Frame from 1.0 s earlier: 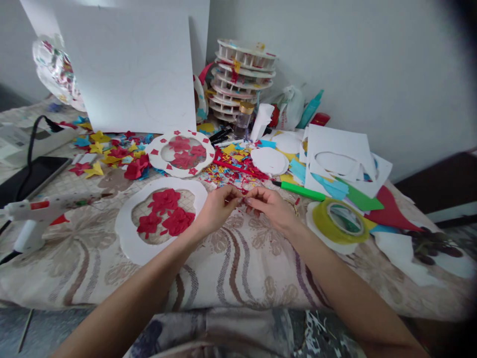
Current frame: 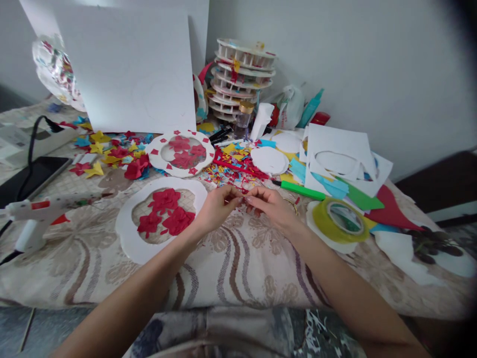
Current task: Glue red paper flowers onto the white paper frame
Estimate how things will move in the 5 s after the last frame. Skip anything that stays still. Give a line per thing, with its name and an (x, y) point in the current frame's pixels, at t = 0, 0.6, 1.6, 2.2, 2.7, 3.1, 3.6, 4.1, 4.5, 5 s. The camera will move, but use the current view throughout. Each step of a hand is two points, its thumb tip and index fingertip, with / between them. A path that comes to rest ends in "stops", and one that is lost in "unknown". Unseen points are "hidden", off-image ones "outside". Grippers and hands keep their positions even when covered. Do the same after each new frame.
small red paper flower: (244, 194) (245, 193) (247, 202) (247, 208) stops
left hand: (243, 199)/(243, 201) (246, 201)/(242, 201) (249, 207)/(245, 208) (249, 212)/(246, 212) stops
right hand: (246, 198)/(247, 201) (246, 198)/(247, 201) (248, 203)/(249, 207) (249, 207)/(249, 209) (250, 209)/(249, 211) stops

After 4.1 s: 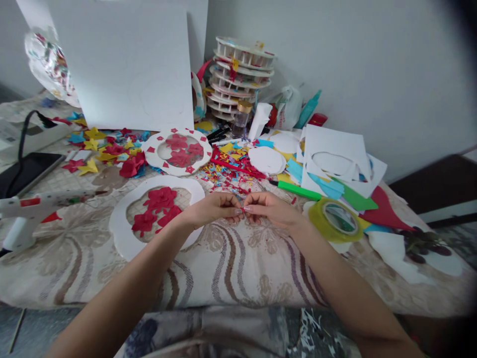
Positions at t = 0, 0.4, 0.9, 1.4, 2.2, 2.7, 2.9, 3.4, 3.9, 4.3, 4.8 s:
small red paper flower: (243, 209) (243, 209) (243, 210) (242, 202) (243, 198) (244, 199) (244, 199) (244, 197) (246, 195) (228, 199) (195, 196)
left hand: (246, 213)/(241, 214) (246, 214)/(242, 215) (246, 214)/(241, 215) (243, 209)/(242, 210) (238, 204)/(241, 205) (242, 200)/(241, 205) (237, 195)/(239, 203) (246, 202)/(241, 205) (244, 204)/(237, 214) (266, 250)/(263, 246) (267, 257)/(259, 252)
right hand: (245, 210)/(246, 210) (245, 211)/(245, 212) (244, 211)/(246, 212) (245, 206)/(246, 207) (247, 205)/(246, 206) (245, 201)/(247, 203) (246, 200)/(248, 202) (246, 201)/(247, 202) (248, 196)/(251, 198) (231, 200)/(233, 201) (202, 195)/(201, 198)

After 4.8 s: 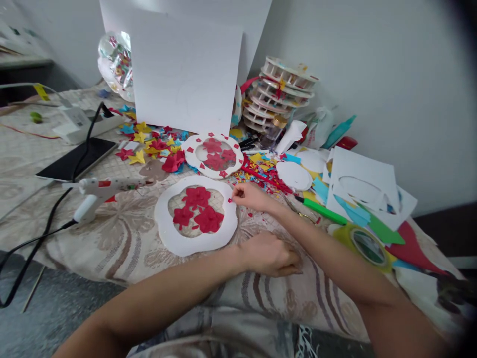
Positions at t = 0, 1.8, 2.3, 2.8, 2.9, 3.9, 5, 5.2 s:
small red paper flower: hidden hidden hidden hidden (265, 215) (226, 188) stops
left hand: (300, 272)/(288, 265) (304, 265)/(283, 257) (308, 269)/(297, 260) (305, 283)/(291, 269) (307, 291)/(290, 273) (302, 289)/(286, 275) (293, 253)/(277, 254) (293, 252)/(278, 254)

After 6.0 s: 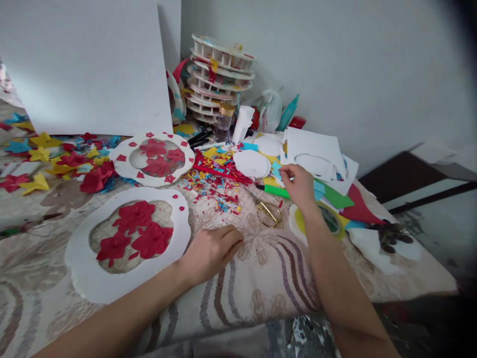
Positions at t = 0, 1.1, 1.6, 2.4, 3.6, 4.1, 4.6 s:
red paper scrap: hidden hidden hidden hidden (251, 156) (226, 183) (221, 205)
round white paper cutout: (252, 164) (249, 160) (247, 160) (265, 153) (263, 160) stops
light blue paper scrap: (278, 172) (248, 144) stops
left hand: (241, 244)/(241, 246) (241, 246)/(232, 252) (240, 245)/(232, 252) (240, 245)/(231, 251) (239, 242)/(231, 249) (218, 202)/(224, 216) (222, 207)/(218, 210)
right hand: (282, 174)/(277, 173) (256, 162)/(250, 152) (250, 160)/(247, 164) (241, 163)/(238, 153) (242, 150)/(247, 150) (236, 186)/(229, 186) (232, 214)/(220, 212)

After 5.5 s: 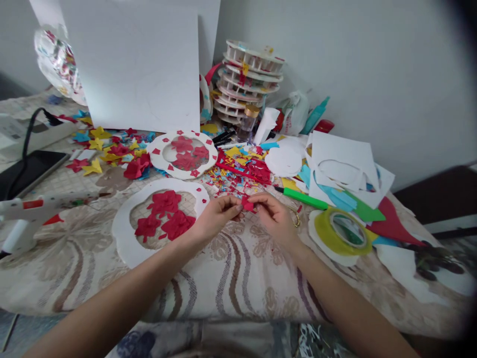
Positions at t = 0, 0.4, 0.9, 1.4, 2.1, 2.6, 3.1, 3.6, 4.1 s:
right hand: (258, 206)/(250, 202) (257, 205)/(249, 203) (256, 205)/(249, 202) (255, 209)/(250, 204) (254, 209)/(250, 207) (251, 208)/(252, 209) (252, 208)/(253, 207) (251, 209)/(250, 203) (260, 198)/(259, 196)

